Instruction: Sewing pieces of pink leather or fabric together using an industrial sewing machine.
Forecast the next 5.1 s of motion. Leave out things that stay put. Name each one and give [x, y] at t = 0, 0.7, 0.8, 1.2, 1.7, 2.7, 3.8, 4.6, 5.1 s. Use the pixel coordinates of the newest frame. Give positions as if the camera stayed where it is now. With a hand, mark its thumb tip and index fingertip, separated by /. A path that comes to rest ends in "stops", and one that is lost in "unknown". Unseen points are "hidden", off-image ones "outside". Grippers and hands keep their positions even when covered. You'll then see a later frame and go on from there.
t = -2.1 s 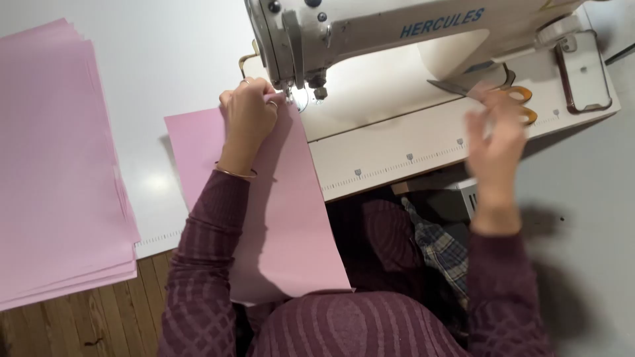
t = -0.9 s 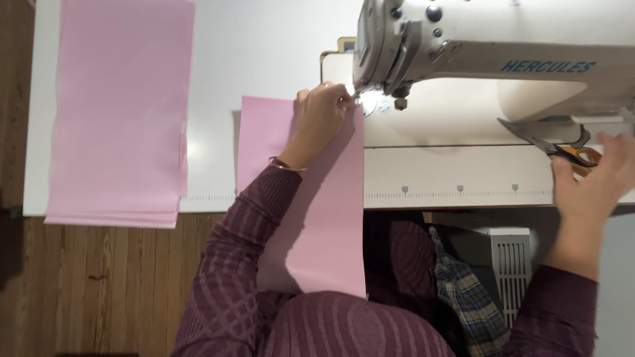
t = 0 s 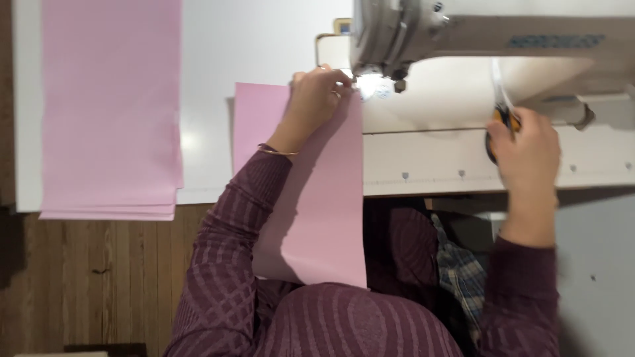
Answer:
pink two-layer fabric panel: [306, 183] [304, 192] [304, 192] [293, 177] [293, 201] [291, 163] [302, 161] [301, 159] [298, 158]
orange and black scissors: [505, 114] [472, 89] stops
left hand: [345, 85]/[350, 87] [205, 161]/[205, 124] [192, 199]/[190, 186] [264, 247]/[260, 230] [262, 255]/[263, 253] [253, 247]/[258, 249] [258, 112]/[261, 88] stops
right hand: [489, 125]/[515, 116] [548, 181]/[538, 177] [456, 197]/[436, 198] [332, 242]/[324, 229] [340, 238]/[328, 233] [337, 249]/[322, 238] [343, 254]/[332, 249] [342, 251]/[331, 247] [339, 253]/[327, 241]

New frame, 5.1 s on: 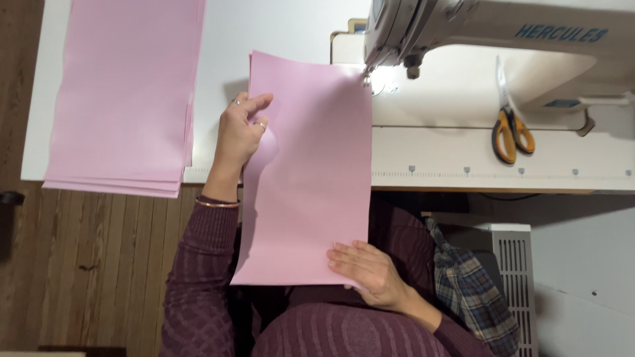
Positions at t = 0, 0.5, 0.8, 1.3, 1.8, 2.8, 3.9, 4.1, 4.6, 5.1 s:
pink two-layer fabric panel: [308, 174] [314, 170] [308, 172] [307, 158] [311, 156] [339, 188] [315, 179] [319, 176] stops
left hand: [264, 121]/[270, 96] [334, 156]/[338, 135] [362, 186]/[360, 161] [253, 172]/[262, 165] [269, 218]/[270, 210] [297, 240]/[297, 231] [274, 224]/[272, 219] [275, 218]/[272, 215] [282, 205]/[282, 198] [275, 204]/[279, 205]
right hand: [343, 278]/[331, 264] [341, 277]/[332, 261] [342, 278]/[330, 264] [343, 281]/[334, 275] [369, 256]/[362, 248] [373, 228]/[371, 199] [352, 235]/[346, 214] [357, 228]/[349, 211] [356, 227]/[346, 211] [356, 237]/[346, 222]

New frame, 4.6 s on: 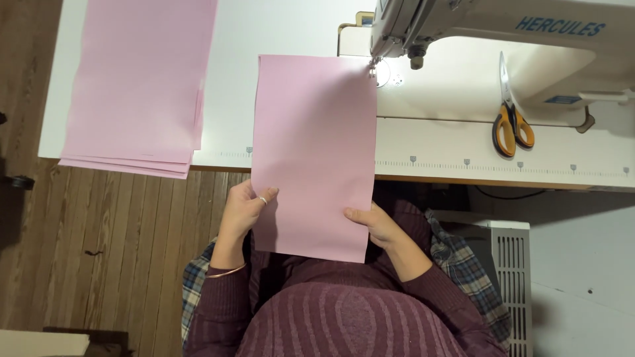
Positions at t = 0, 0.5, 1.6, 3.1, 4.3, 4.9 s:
pink two-layer fabric panel: [314, 159] [313, 158] [316, 145] [329, 141] [328, 121] [333, 117]
left hand: [275, 189]/[276, 183] [269, 188]/[272, 189] [271, 202]/[271, 197] [369, 38]/[371, 26] [385, 9]/[384, 2] [369, 61]/[364, 59]
right hand: [346, 212]/[337, 198] [346, 222]/[337, 208] [348, 211]/[339, 201] [367, 227]/[361, 214] [374, 210]/[366, 198] [374, 197]/[371, 183]

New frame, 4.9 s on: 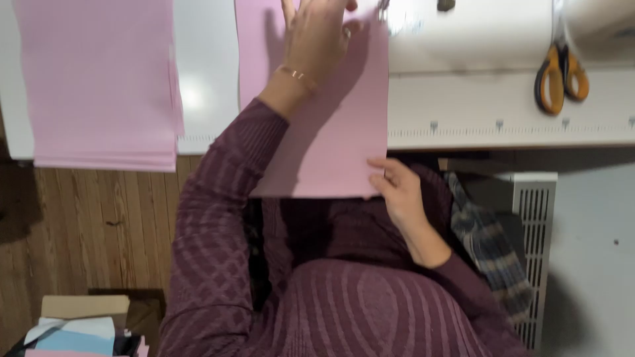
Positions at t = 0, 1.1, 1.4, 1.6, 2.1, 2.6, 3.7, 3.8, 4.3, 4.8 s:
pink two-layer fabric panel: [317, 94] [317, 95] [325, 94] [320, 94] [320, 92] [319, 69] outside outside outside outside
left hand: [353, 21]/[347, 18] [343, 166]/[347, 158] outside outside outside outside unknown
right hand: [372, 179]/[369, 164] [382, 203]/[378, 205] [387, 211]/[379, 209] [388, 208]/[380, 207] [388, 212]/[379, 210] [387, 189]/[381, 189] [393, 101]/[383, 102] [392, 93]/[382, 93] [395, 102]/[381, 85] [388, 123]/[382, 90]

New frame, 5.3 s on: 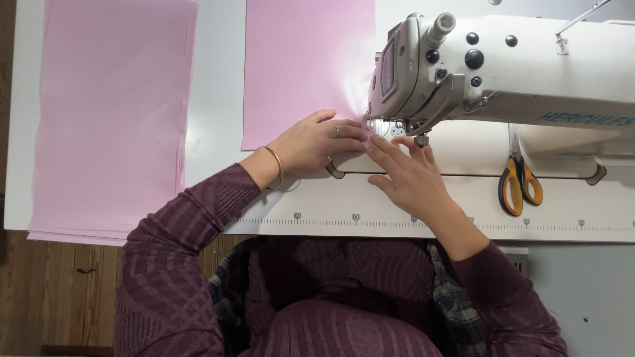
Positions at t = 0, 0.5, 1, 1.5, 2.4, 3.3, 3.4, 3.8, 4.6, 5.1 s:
pink two-layer fabric panel: [308, 60] [307, 46] [307, 48] [297, 39] [287, 35] [287, 28] [286, 31] [279, 33] [267, 48] [276, 163]
orange and black scissors: [517, 164] [517, 164] [517, 164] [517, 164] [512, 163] [343, 307] [353, 299] [341, 241] [359, 199] [423, 232]
left hand: [330, 156]/[365, 147] [333, 135]/[361, 130] [344, 131]/[370, 130] [332, 118]/[364, 121] [348, 89]/[340, 84] [340, 73]/[333, 72] [339, 71]/[331, 71] [333, 69]/[326, 69] [317, 92]/[313, 92] [302, 113]/[297, 87]
right hand: [370, 181]/[370, 147] [372, 172]/[371, 140] [551, 174]/[585, 156] [566, 180]/[565, 162] [515, 194]/[529, 161] [378, 316]/[354, 297] [385, 307]/[355, 294] [356, 261]/[343, 230] [385, 212]/[371, 187] [445, 250]/[440, 223]

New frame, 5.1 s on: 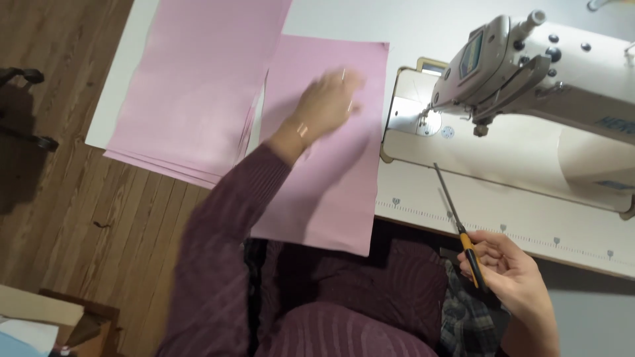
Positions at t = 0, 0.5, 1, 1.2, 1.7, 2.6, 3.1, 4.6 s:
pink two-layer fabric panel: [322, 147] [331, 143] [327, 161] [327, 161] [327, 161] [347, 139] [369, 202] [393, 211]
orange and black scissors: [462, 233] [393, 149] [389, 111] [470, 209] [567, 204] stops
left hand: [359, 104]/[360, 79] [384, 18]/[389, 23] outside/[347, 1] outside [264, 233]/[262, 223] [292, 217]/[291, 225] [413, 307]/[422, 302] [416, 162]/[426, 133]
right hand: [472, 261]/[469, 235] [406, 165]/[388, 151] [402, 112]/[387, 124] [480, 226]/[481, 212] [492, 230]/[497, 208] [347, 190]/[350, 164] [416, 178]/[408, 149] [508, 188]/[504, 177]

